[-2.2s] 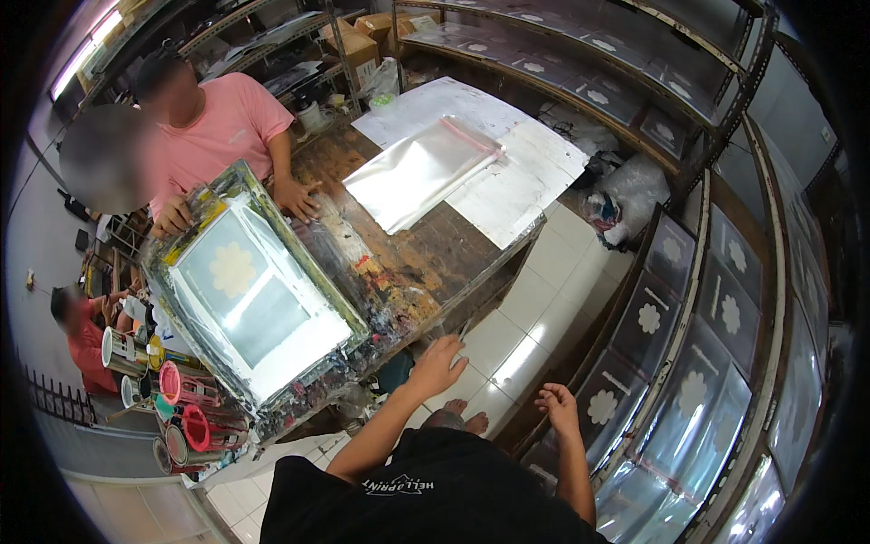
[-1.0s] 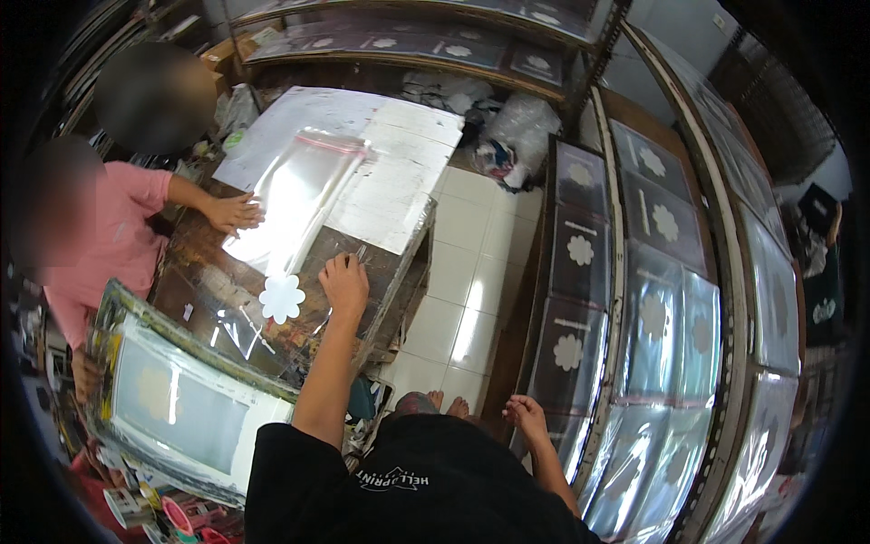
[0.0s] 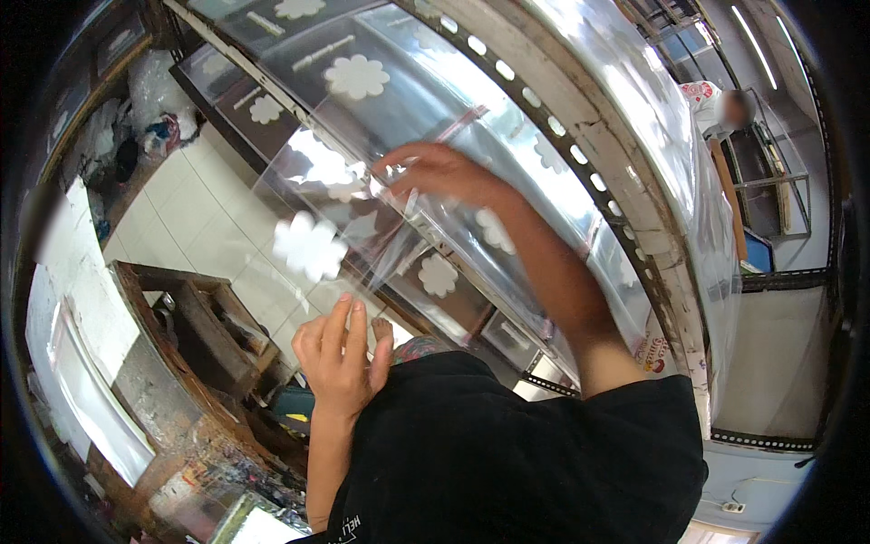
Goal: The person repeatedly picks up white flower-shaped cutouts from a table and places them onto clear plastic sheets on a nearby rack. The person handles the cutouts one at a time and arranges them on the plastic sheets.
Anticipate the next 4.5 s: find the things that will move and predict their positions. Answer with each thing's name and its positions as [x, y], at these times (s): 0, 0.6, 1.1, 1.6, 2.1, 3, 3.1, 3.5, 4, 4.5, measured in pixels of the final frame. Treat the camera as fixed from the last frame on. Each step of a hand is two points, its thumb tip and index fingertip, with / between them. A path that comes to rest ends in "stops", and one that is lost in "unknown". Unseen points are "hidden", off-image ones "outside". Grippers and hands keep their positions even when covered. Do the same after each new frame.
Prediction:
clear plastic sheet with white flower print: [310, 246] [551, 169] [556, 170] [555, 171] [549, 189] [549, 189] [549, 189] [549, 189] hidden hidden
left hand: [379, 334]/[358, 302] [352, 371]/[344, 364] [362, 392]/[355, 387] [363, 390]/[357, 388] [360, 387]/[355, 385] [337, 371]/[332, 366] [329, 362]/[321, 355] [257, 351]/[244, 343] [206, 378]/[193, 374] [163, 398]/[146, 404]
right hand: [399, 181]/[378, 169] [605, 200]/[606, 180] [605, 211]/[609, 194] [600, 208]/[604, 192] [592, 220]/[586, 217] [539, 156]/[537, 151] [508, 151]/[502, 144] [322, 194]/[313, 194] [256, 260]/[251, 260] [245, 268]/[241, 269]

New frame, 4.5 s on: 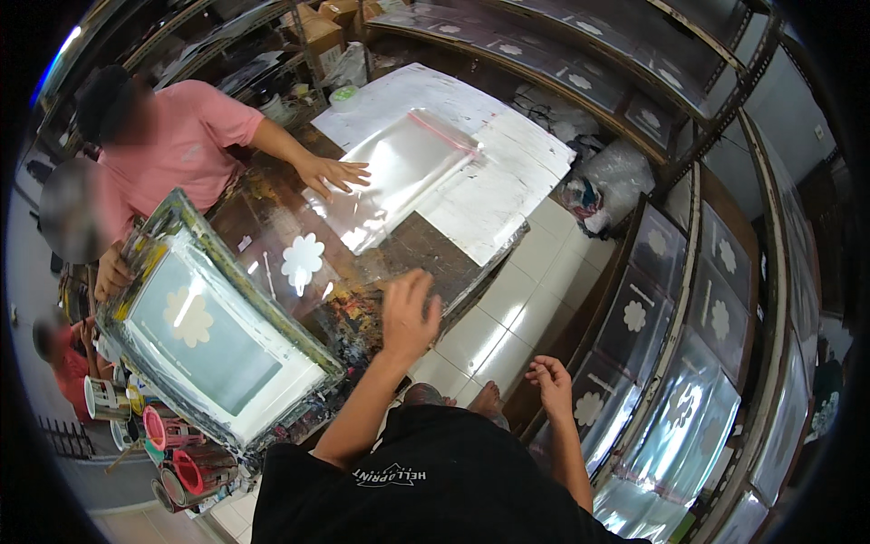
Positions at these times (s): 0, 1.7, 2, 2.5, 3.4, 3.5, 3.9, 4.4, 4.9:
clear plastic sheet with white flower print: [302, 261] [649, 481] [605, 535] stops
left hand: [437, 301]/[428, 278] [540, 461]/[561, 458] [513, 422]/[520, 418] [479, 418]/[480, 415] [472, 413]/[474, 410] [472, 413]/[474, 409] [477, 409]/[478, 405] [488, 378]/[492, 370] [444, 322]/[438, 304]
right hand: [539, 365]/[535, 360] [606, 537]/[617, 529] outside outside outside outside outside [588, 394]/[585, 389] [543, 356]/[539, 354]

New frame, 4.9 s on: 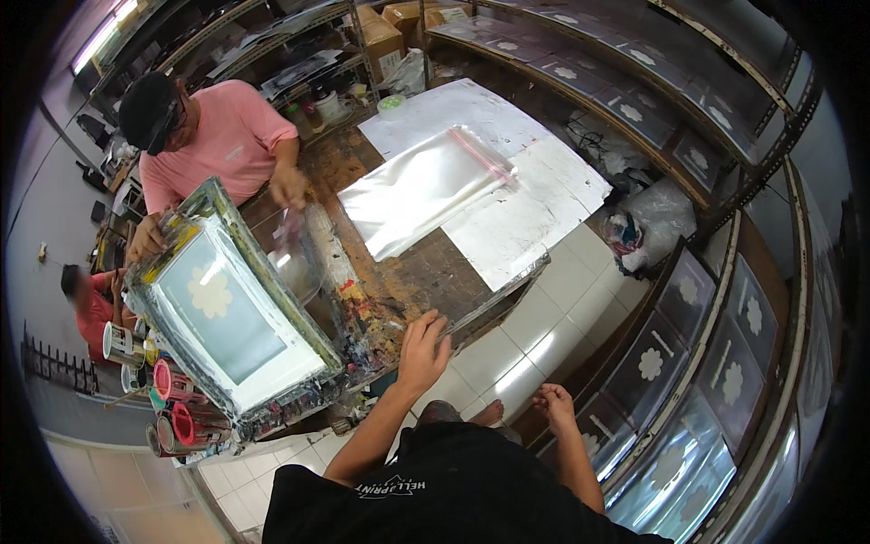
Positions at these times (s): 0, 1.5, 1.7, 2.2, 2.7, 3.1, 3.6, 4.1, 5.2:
clear plastic sheet with white flower print: hidden [519, 324] [617, 366] [711, 484] [698, 500] [702, 495] [706, 487] stops
left hand: [447, 339]/[443, 321] [554, 391]/[571, 372] [527, 439]/[565, 420] [459, 434]/[516, 460] [500, 452]/[542, 463] [544, 451]/[558, 442] [578, 422]/[570, 402] [559, 408]/[561, 396] [513, 326]/[510, 321]
right hand: [545, 389]/[542, 387] [583, 339]/[575, 322] [676, 401]/[683, 379] outside outside outside outside [645, 542]/[650, 541] [702, 467]/[708, 459]

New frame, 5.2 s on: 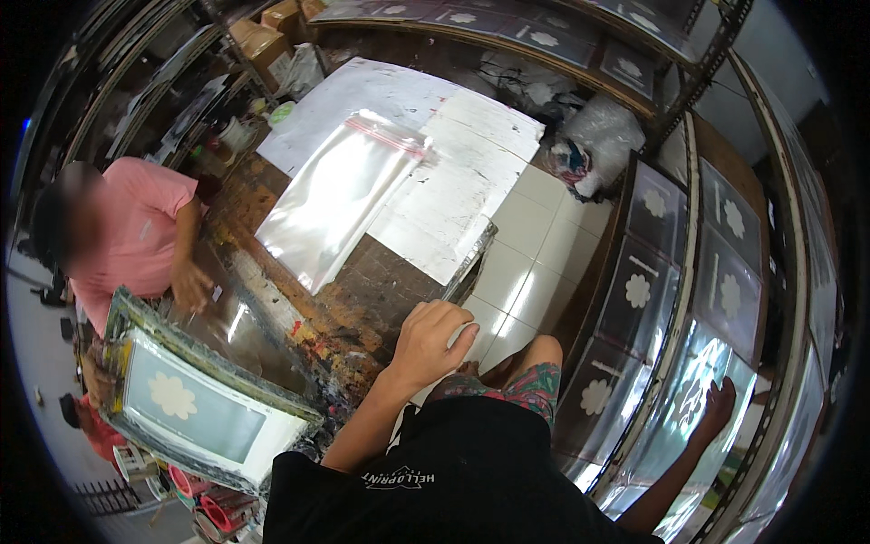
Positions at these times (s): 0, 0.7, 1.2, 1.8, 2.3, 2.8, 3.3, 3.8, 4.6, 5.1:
clear plastic sheet with white flower print: hidden [286, 314] [323, 301] [488, 339] [659, 344] [683, 401] [686, 401] [693, 397] stops
left hand: [475, 328]/[469, 325] [384, 286]/[361, 268] [397, 281]/[390, 274] [546, 367]/[561, 359] [563, 386]/[576, 371] [539, 363]/[546, 354] [526, 366]/[533, 357] [520, 365]/[527, 357] [507, 346]/[511, 336] [425, 332]/[404, 312]
right hand: [723, 391]/[727, 380] [578, 318]/[572, 308] [468, 313]/[464, 303] [543, 295]/[532, 286] [710, 412]/[727, 396] [656, 482]/[668, 486] [655, 477]/[666, 484] [643, 469]/[653, 464] [665, 355]/[664, 345] [570, 275]/[560, 266]

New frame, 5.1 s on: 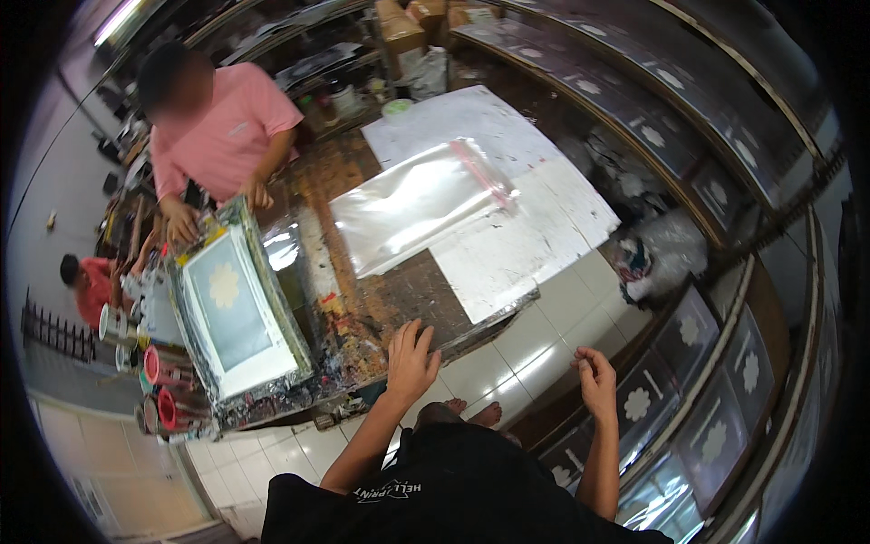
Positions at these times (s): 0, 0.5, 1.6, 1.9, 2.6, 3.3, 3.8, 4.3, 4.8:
clear plastic sheet with white flower print: hidden hidden [371, 283] [439, 294] [711, 364] [738, 413] [731, 423] [738, 414] [724, 418]
left hand: [438, 354]/[430, 329] [441, 370]/[422, 332] [456, 304]/[453, 293] [509, 338]/[514, 329] [528, 305]/[533, 290] [506, 298]/[503, 279] stops
right hand: [583, 362]/[578, 351] [561, 362]/[555, 355] [547, 381]/[545, 372] [534, 323]/[524, 313] [725, 410]/[727, 399] [717, 497]/[717, 495] [711, 505]/[713, 502] [710, 501]/[717, 499] [714, 491]/[716, 491]

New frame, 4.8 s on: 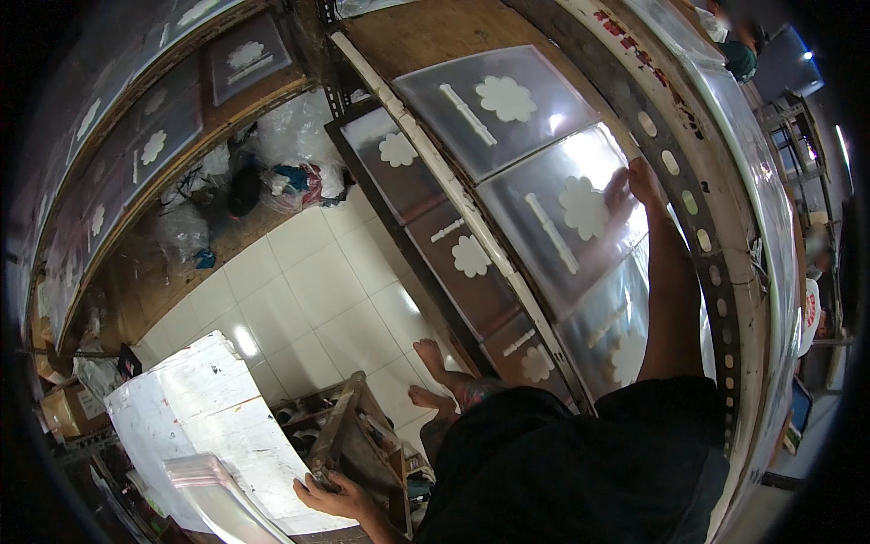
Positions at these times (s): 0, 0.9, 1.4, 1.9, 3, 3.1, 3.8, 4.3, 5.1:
left hand: [325, 474]/[304, 476] [338, 462]/[311, 466] [372, 523]/[355, 530] [357, 514]/[332, 520] [361, 523]/[339, 531] [359, 520]/[337, 527] [356, 514]/[334, 521] [357, 515]/[335, 522] [347, 543]/outside
right hand: [630, 169]/[631, 166] [357, 248]/[358, 250] [366, 362]/[365, 360] [417, 325]/[420, 323] [423, 355]/[425, 354] [422, 355]/[425, 353] [417, 345]/[417, 342] [430, 348]/[432, 345] [409, 348]/[406, 345]

